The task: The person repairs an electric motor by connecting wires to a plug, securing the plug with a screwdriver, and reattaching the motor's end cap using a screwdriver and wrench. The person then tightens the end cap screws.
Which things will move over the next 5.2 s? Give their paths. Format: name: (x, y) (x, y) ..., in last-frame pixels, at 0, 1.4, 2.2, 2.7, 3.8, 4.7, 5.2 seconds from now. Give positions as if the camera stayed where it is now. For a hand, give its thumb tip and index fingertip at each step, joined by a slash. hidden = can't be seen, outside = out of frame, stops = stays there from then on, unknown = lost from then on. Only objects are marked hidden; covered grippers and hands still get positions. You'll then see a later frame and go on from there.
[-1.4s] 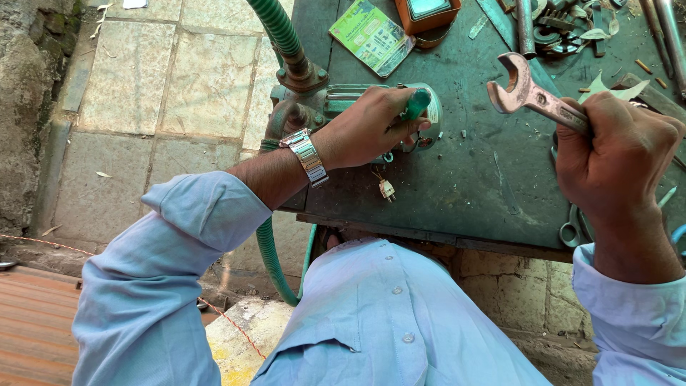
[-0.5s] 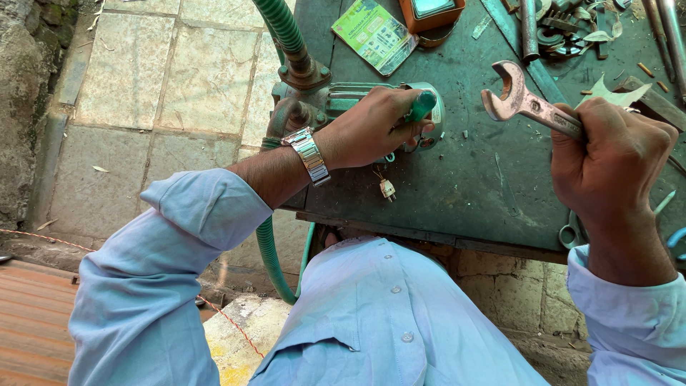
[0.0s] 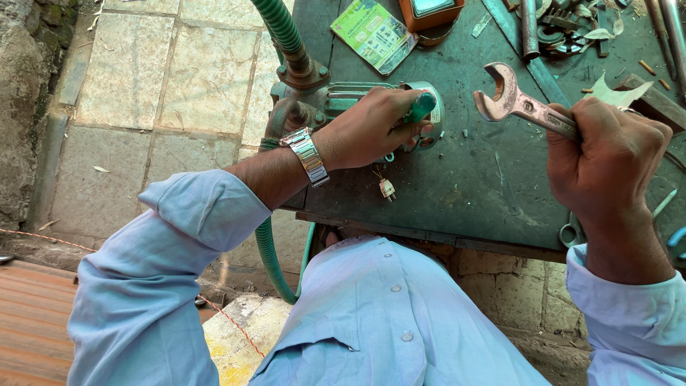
large open-ended steel wrench: (536, 112) (663, 68) (561, 81) (491, 169) (488, 161) stops
green-handled screwdriver: (418, 110) (422, 115) (418, 108) (424, 131) (445, 205) (409, 174) (407, 174)
left hand: (430, 129)/(418, 120) (431, 134)/(420, 124) (433, 125)/(417, 116) (432, 149)/(434, 122) (293, 144)/(297, 131) (289, 146)/(302, 136) (286, 149)/(299, 139)
right hand: (542, 119)/(576, 140) (588, 100)/(607, 121) (558, 119)/(570, 138) (476, 176)/(488, 157) (452, 223)/(462, 212) (393, 220)/(407, 221) (396, 217)/(408, 220)

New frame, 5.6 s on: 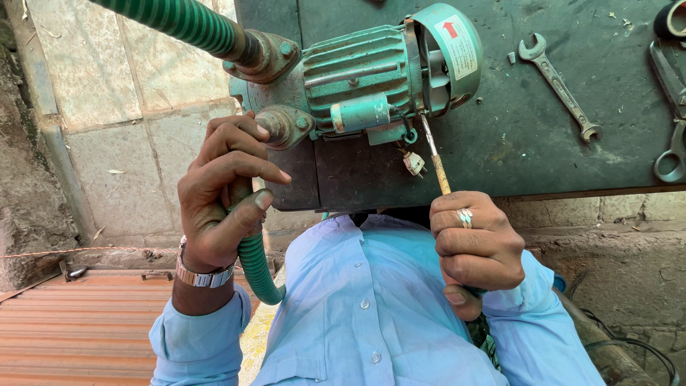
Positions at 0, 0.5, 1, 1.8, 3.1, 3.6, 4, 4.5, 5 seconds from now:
green-handled screwdriver: (447, 194) (447, 193) (441, 206) (466, 186) (437, 196) (459, 201) (465, 218) (453, 212) (444, 219)
left hand: (264, 210)/(278, 184) (266, 209)/(279, 182) (244, 202)/(250, 193) (306, 169)/(278, 158) (398, 98)/(424, 20) (386, 102)/(438, 27) (413, 110)/(432, 16) (398, 115)/(422, 21) (387, 115)/(428, 18)
right hand: (446, 285)/(454, 262) (448, 284)/(451, 257) (466, 293)/(450, 273) (500, 270)/(484, 252) (415, 260)/(445, 253) (472, 291)/(487, 264) (475, 308)/(465, 287) (454, 296)/(454, 282) (420, 275)/(441, 282)

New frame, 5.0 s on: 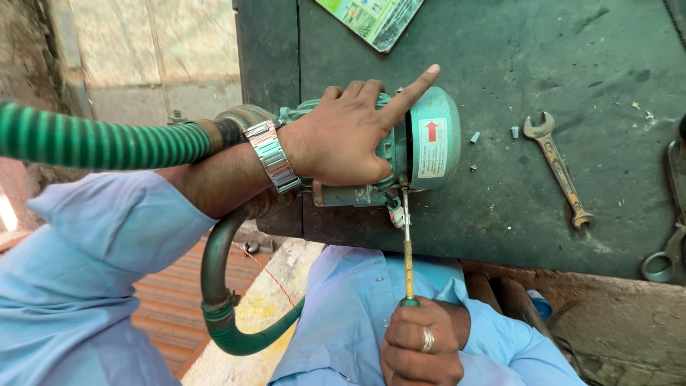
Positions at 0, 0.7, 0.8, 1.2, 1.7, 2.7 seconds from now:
green-handled screwdriver: (409, 289) (424, 307) (419, 314) (418, 313) (422, 317) (404, 297)
left hand: (374, 165)/(430, 71) (384, 163)/(442, 77) (386, 161)/(443, 75) (388, 152)/(442, 75) (389, 156)/(437, 74) (376, 168)/(432, 78)
right hand: (373, 347)/(392, 354) outside/(424, 378) outside/(419, 385) outside/(403, 377) outside/(413, 380) (371, 356)/(393, 348)

